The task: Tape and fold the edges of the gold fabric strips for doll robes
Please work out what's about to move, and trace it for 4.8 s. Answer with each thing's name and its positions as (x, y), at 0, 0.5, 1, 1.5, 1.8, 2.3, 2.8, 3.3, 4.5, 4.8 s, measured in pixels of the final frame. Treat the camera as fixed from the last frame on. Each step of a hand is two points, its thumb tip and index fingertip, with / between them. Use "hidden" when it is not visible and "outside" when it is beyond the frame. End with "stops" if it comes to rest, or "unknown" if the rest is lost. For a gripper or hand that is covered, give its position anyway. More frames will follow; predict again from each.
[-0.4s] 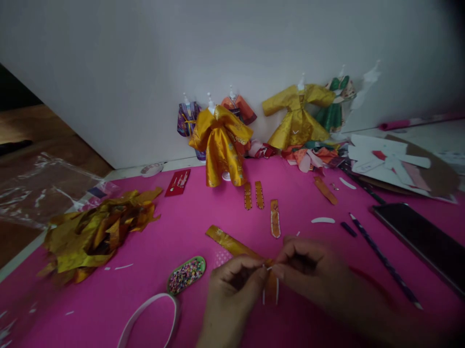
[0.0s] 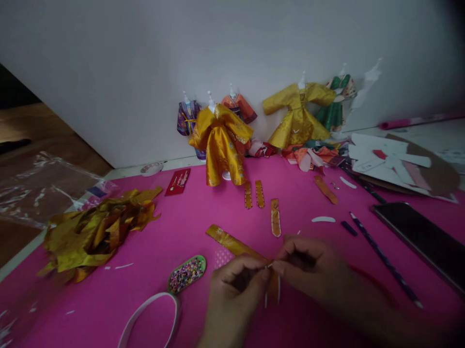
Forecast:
gold fabric strip with white taped edges: (272, 287) (274, 288) (274, 289) (272, 291) (269, 291) (269, 294) (268, 295) (271, 300) (276, 309) (276, 309)
left hand: (270, 271)/(270, 278) (272, 273)/(271, 281) (271, 271)/(272, 282) (268, 271)/(271, 285) (268, 272)/(269, 282) (268, 273)/(267, 284) (265, 271)/(266, 283) (272, 276)/(270, 286) (274, 285)/(272, 291) (273, 287)/(271, 293)
right hand: (275, 266)/(281, 274) (274, 263)/(278, 272) (274, 266)/(279, 273) (275, 266)/(276, 274) (276, 266)/(274, 273) (272, 269)/(275, 277) (272, 269)/(276, 278) (276, 272)/(278, 280) (278, 283)/(281, 285) (272, 286)/(278, 285)

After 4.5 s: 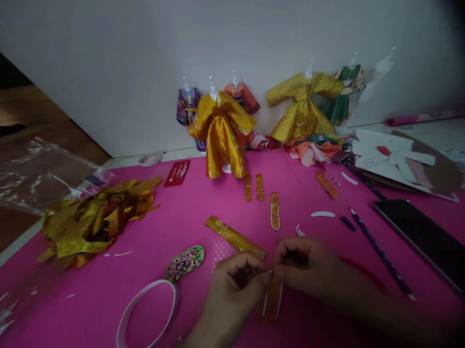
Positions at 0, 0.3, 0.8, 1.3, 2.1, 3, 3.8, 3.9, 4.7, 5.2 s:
gold fabric strip with white taped edges: (272, 298) (273, 298) (278, 302) (280, 306) (275, 302) (278, 306) (271, 289) (271, 289) (274, 288) (274, 293)
left hand: (271, 275)/(269, 281) (270, 278)/(268, 283) (273, 284)/(271, 291) (273, 287)/(274, 296) (271, 279)/(269, 283) (276, 289)/(271, 293) (266, 271)/(263, 278) (266, 271)/(263, 277) (267, 269)/(267, 274) (264, 274)/(270, 278)
right hand: (275, 274)/(278, 275) (269, 277)/(275, 275) (270, 287)/(279, 279) (274, 289)/(281, 281) (267, 284)/(280, 277) (273, 292)/(280, 282) (273, 266)/(282, 261) (274, 267)/(283, 264) (281, 265)/(274, 274) (279, 268)/(274, 281)

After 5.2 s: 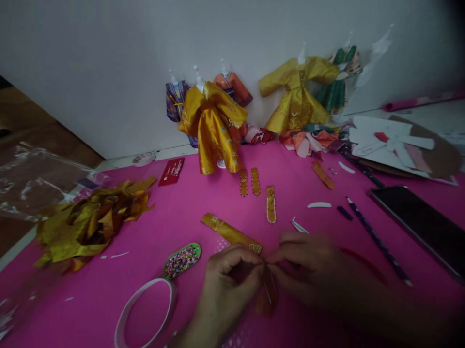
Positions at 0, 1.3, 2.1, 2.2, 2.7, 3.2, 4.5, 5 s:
gold fabric strip with white taped edges: (268, 287) (268, 290) (269, 293) (270, 300) (270, 292) (263, 300) (264, 304) (264, 304)
small piece of white tape: hidden hidden (275, 239) (272, 240) (269, 247) (264, 260) hidden hidden
left hand: (259, 269)/(264, 273) (261, 268)/(265, 274) (268, 270)/(265, 275) (271, 275)/(272, 279) (260, 264)/(270, 266) (260, 262)/(263, 267) (227, 297)/(233, 296) outside
right hand: (274, 262)/(268, 276) (278, 260)/(272, 272) (281, 238)/(281, 249) (280, 240)/(280, 248) (276, 248)/(275, 256) (274, 260)/(272, 267) unknown

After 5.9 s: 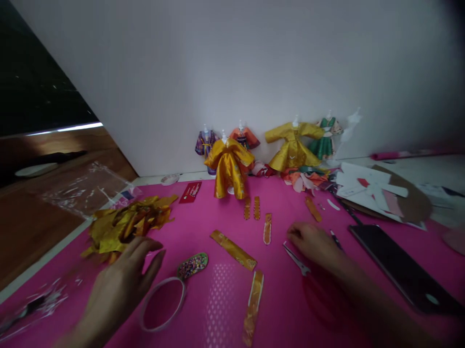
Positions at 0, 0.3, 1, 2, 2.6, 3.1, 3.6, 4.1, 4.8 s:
gold fabric strip with white taped edges: (254, 304) (254, 304) (254, 304) (254, 304) (261, 296) (261, 300) (264, 299) (262, 257) (272, 263)
small piece of white tape: hidden hidden hidden (274, 235) (262, 241) (262, 243) (261, 244) (262, 227) (266, 223)
left hand: (161, 252)/(159, 250) (239, 296)/(251, 292) (305, 299)/(303, 295) (245, 272)/(250, 276) (257, 322)/(269, 312) (254, 300)/(255, 305) (257, 298)/(257, 309) (259, 262)/(254, 266) (271, 263)/(265, 267)
right hand: (284, 233)/(286, 231) (284, 241)/(285, 236) (284, 242)/(287, 236) (275, 238)/(276, 243) (276, 265)/(264, 247) (275, 268)/(264, 253) (275, 270)/(263, 251) (264, 261)/(265, 234) (267, 254)/(270, 230)

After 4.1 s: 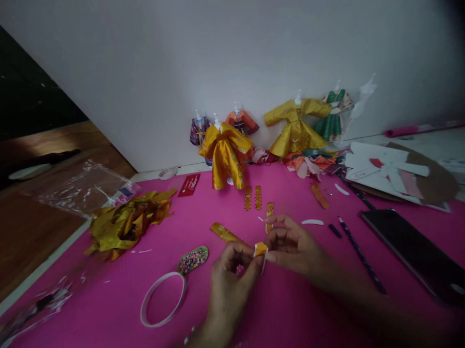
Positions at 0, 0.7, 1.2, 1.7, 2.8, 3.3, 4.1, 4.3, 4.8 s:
gold fabric strip with white taped edges: (260, 253) (275, 249) (266, 247) (259, 251) (246, 243) (246, 244) stops
small piece of white tape: (261, 219) (266, 214) (263, 216) (258, 224) (257, 253) (257, 252) (258, 252) (258, 252) hidden
left hand: (259, 256)/(253, 261) (272, 257)/(266, 262) (281, 277)/(273, 284) (262, 263)/(259, 262) (260, 255)/(258, 256) (261, 255)/(261, 257) stops
right hand: (264, 256)/(265, 226) (267, 249)/(270, 222) (266, 250)/(267, 223) (267, 260)/(263, 231) (261, 251)/(265, 258) stops

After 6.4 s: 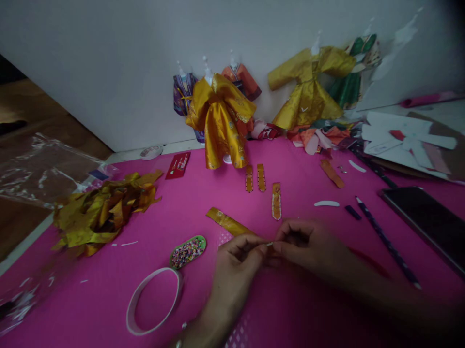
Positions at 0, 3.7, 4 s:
small piece of white tape: (270, 245) (275, 251) (276, 252)
left hand: (269, 246)/(270, 249) (277, 254)/(269, 261) (277, 253)/(268, 263)
right hand: (275, 246)/(280, 250) (276, 253)/(282, 255) (279, 256)/(282, 258)

